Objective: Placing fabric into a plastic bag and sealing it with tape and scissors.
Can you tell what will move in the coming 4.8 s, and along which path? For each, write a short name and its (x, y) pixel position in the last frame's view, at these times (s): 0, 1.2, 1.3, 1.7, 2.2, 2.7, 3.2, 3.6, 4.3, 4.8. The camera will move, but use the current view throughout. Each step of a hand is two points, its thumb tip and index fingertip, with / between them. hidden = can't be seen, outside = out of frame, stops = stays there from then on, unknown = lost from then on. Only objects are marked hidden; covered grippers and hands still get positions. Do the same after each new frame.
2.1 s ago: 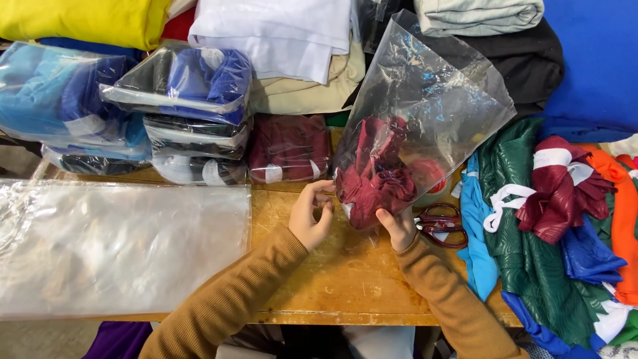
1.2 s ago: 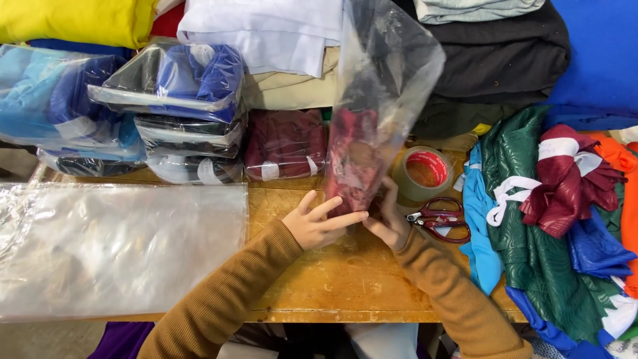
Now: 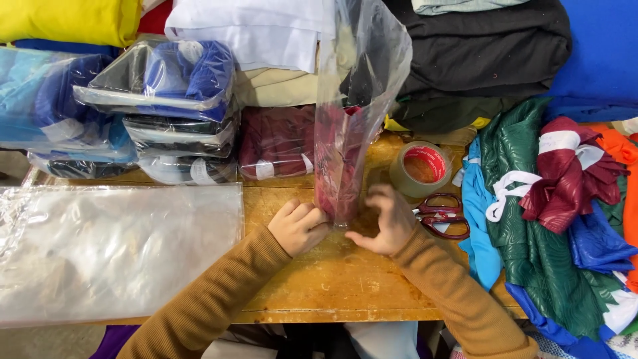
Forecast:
left hand: (331, 226)/(322, 228) (318, 217)/(311, 220) (318, 217)/(312, 219) (320, 215)/(313, 219) (319, 215)/(313, 218) (324, 220)/(316, 219) (329, 217)/(321, 214) (332, 221)/(320, 216) (333, 209)/(317, 185) (334, 217)/(332, 213)
right hand: (347, 236)/(367, 204) (338, 226)/(336, 220) (338, 224)/(337, 221) (342, 225)/(341, 222) (347, 222)/(335, 218) (341, 223)/(342, 220) (338, 218)/(350, 217) (338, 218)/(351, 219) (342, 216)/(351, 212) (349, 216)/(355, 218)

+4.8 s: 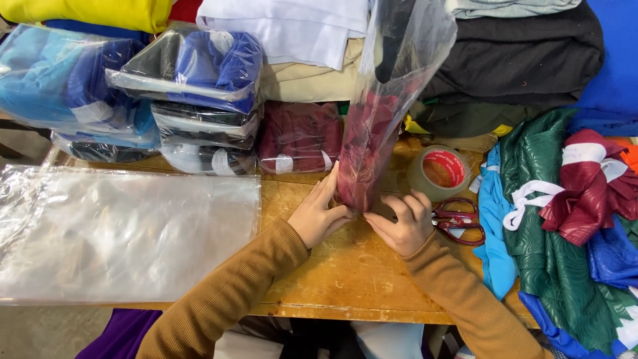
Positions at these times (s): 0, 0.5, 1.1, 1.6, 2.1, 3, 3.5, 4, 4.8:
clear plastic bag with maroon fabric: (385, 113) (401, 116) (406, 115) (396, 112) (375, 111) (406, 113) (407, 113) (402, 113) (401, 112)
left hand: (352, 215)/(349, 211) (355, 216)/(351, 212) (355, 209)/(349, 203) (359, 210)/(353, 202) (360, 221)/(349, 173) (357, 206)/(363, 178) stops
right hand: (366, 215)/(372, 217) (368, 218)/(369, 219) (362, 220)/(364, 215) (348, 223)/(378, 177) (355, 209)/(379, 182) (358, 210)/(389, 184) (361, 206)/(393, 182) (500, 173)/(502, 167) (464, 183)/(470, 186)

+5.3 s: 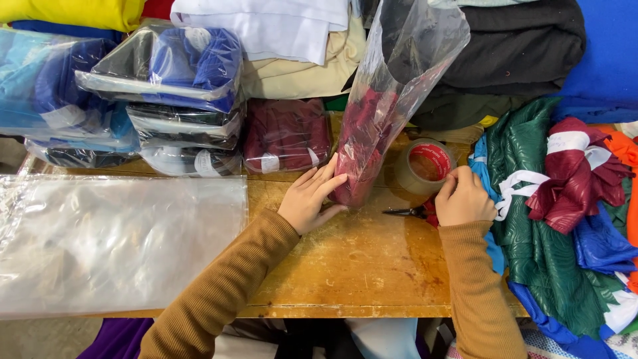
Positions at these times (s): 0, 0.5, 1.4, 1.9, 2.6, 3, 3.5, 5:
clear plastic bag with maroon fabric: (386, 108) (387, 107) (393, 107) (394, 107) (393, 105) (375, 101) (386, 105) (365, 104)
left hand: (349, 204)/(348, 174) (348, 204)/(348, 174) (347, 203)/(351, 175) (344, 210)/(351, 175) (348, 210)/(353, 173) (349, 200)/(347, 168) (351, 202)/(349, 170) (360, 205)/(329, 153)
right hand: (451, 179)/(453, 181) (444, 178)/(447, 183) (348, 214)/(350, 214) (350, 210)/(353, 211) (351, 208)/(355, 209) (354, 204)/(355, 202) (352, 198)/(387, 176) (388, 189)/(387, 159)

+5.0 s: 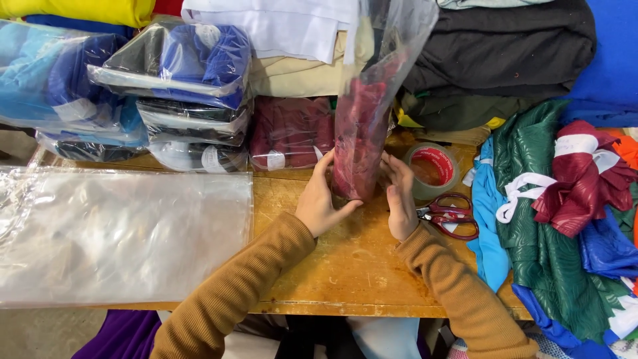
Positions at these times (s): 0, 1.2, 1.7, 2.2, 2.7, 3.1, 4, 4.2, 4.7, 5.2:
clear plastic bag with maroon fabric: (371, 102) (340, 128) (338, 126) (338, 126) (340, 129) (338, 124) (317, 116) stops
roll of clear tape with red core: (431, 171) (431, 171) (431, 171) (431, 171) (431, 171) (431, 171) (426, 174) (425, 174) (404, 185) (394, 193)
left hand: (364, 203)/(333, 151) (278, 194)/(291, 157) (282, 193)/(302, 162) (283, 195)/(304, 152) (272, 188)/(288, 146) (284, 183)/(280, 122) (408, 196)/(399, 173) (403, 189)/(399, 181) (381, 200)/(378, 200) (372, 216)/(368, 219)
right hand: (392, 187)/(392, 157) (372, 194)/(395, 160) (362, 215)/(378, 172) (363, 215)/(380, 169) (448, 178)/(438, 168) (442, 187)/(429, 182) (438, 172)/(455, 149) (445, 172)/(453, 149) (425, 177)/(429, 154) (418, 186)/(423, 165)

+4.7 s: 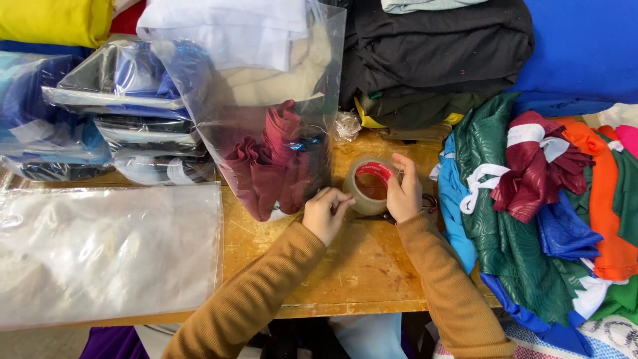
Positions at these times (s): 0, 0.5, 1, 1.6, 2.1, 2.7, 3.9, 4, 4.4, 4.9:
roll of clear tape with red core: (372, 184) (361, 193) (360, 192) (366, 185) (367, 185) (373, 178) (358, 178) stops
red-handled scissors: (425, 207) (425, 207) (425, 207) (425, 207) (425, 207) (425, 207) (411, 221) (410, 221) (339, 200) (328, 206)
left hand: (351, 201)/(348, 201) (341, 217)/(337, 219) (345, 216)/(339, 222) (348, 225)/(343, 225) (343, 223)/(341, 220) (340, 215)/(339, 212) (330, 221)/(328, 223) stops
right hand: (393, 176)/(395, 153) (387, 184)/(389, 164) (386, 183)/(389, 166) (394, 178)/(394, 166) (392, 175)/(394, 163) (397, 167)/(400, 155) (437, 233)/(434, 217) (431, 235)/(434, 204) (368, 196)/(363, 188) (357, 198)/(349, 192)

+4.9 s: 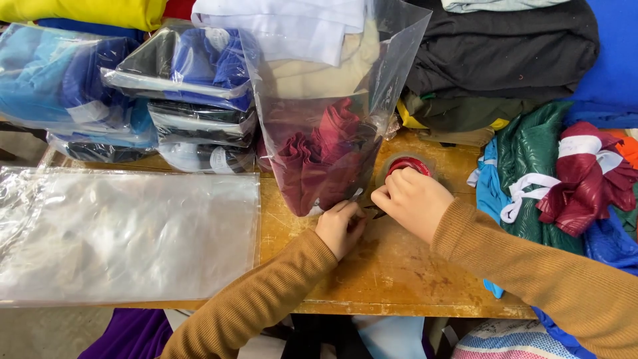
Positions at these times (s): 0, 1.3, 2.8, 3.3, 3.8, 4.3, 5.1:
red-handled scissors: (387, 205) (466, 222) (498, 215) (447, 210) (386, 212) (389, 206) (394, 197)
left hand: (363, 221)/(361, 217) (374, 215)/(401, 213) (377, 212)/(379, 206) (364, 225)/(357, 222) (365, 222)/(359, 222) (367, 225)/(361, 223) (359, 226)/(364, 204)
right hand: (398, 198)/(391, 192) (450, 243)/(455, 208) (473, 231)/(484, 200) (415, 192)/(408, 187) (393, 196)/(392, 192) (384, 199)/(385, 198) (389, 209)/(391, 203)

